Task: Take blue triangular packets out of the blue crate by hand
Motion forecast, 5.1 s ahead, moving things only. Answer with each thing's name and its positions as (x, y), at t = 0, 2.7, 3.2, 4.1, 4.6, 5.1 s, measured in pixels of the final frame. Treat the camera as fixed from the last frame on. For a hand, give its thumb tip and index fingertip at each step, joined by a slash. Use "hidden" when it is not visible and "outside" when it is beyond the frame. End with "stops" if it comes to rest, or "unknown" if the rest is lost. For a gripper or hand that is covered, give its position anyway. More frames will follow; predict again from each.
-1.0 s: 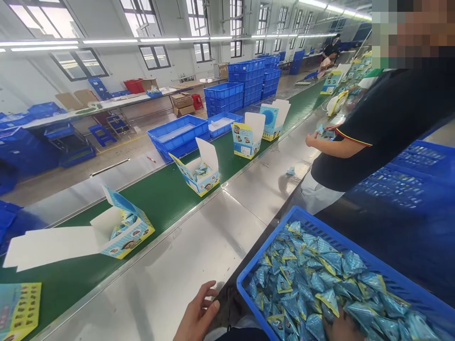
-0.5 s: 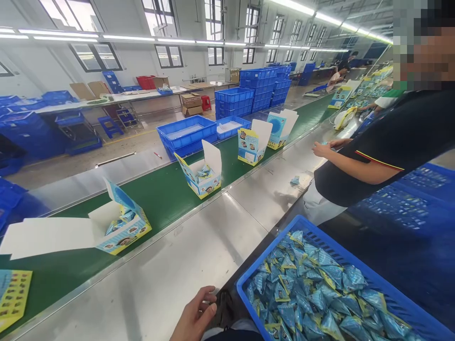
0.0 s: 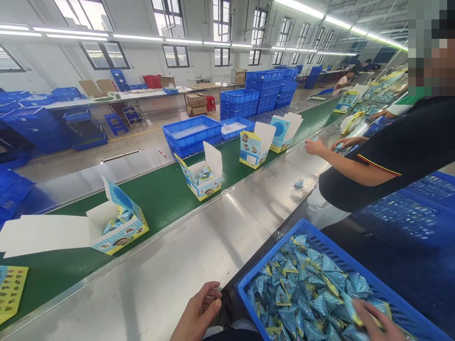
blue triangular packet: (352, 309) (139, 298) (165, 292) (156, 281) (173, 281) (164, 276)
left hand: (219, 298)/(221, 288) (150, 283)/(147, 278) (176, 278)/(175, 275) (169, 271)/(159, 262) (180, 273)/(174, 263) (171, 269)/(163, 261)
right hand: (350, 294)/(348, 298) (215, 253)/(219, 251) (214, 249)/(215, 244) (227, 245)/(227, 242) (229, 242)/(229, 238) (231, 240)/(230, 235)

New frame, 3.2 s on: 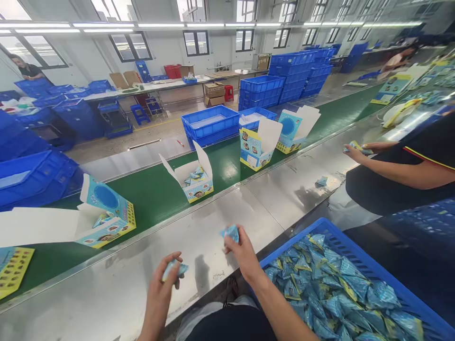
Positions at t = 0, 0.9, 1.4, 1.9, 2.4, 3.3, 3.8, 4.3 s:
blue triangular packet: (173, 271) (166, 259) (181, 262) (173, 257) (189, 255) (202, 255) (202, 262) (172, 241)
blue triangular packet: (230, 234) (237, 239) (239, 235) (236, 240) (230, 239) (241, 235) (247, 233) (264, 238)
left hand: (183, 261)/(183, 257) (178, 253)/(170, 244) (187, 257)/(184, 246) (179, 252)/(173, 242) (192, 253)/(187, 244) (205, 251)/(201, 243) (206, 262)/(201, 250) (190, 240)/(179, 236)
right hand: (221, 240)/(223, 234) (235, 238)/(235, 234) (237, 234)/(237, 230) (239, 233)/(239, 227) (229, 241)/(231, 238) unknown

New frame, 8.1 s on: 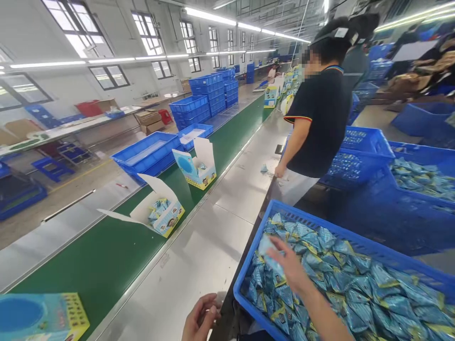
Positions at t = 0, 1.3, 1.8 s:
left hand: (211, 301)/(214, 296) (124, 330)/(125, 328) (140, 329)/(140, 330)

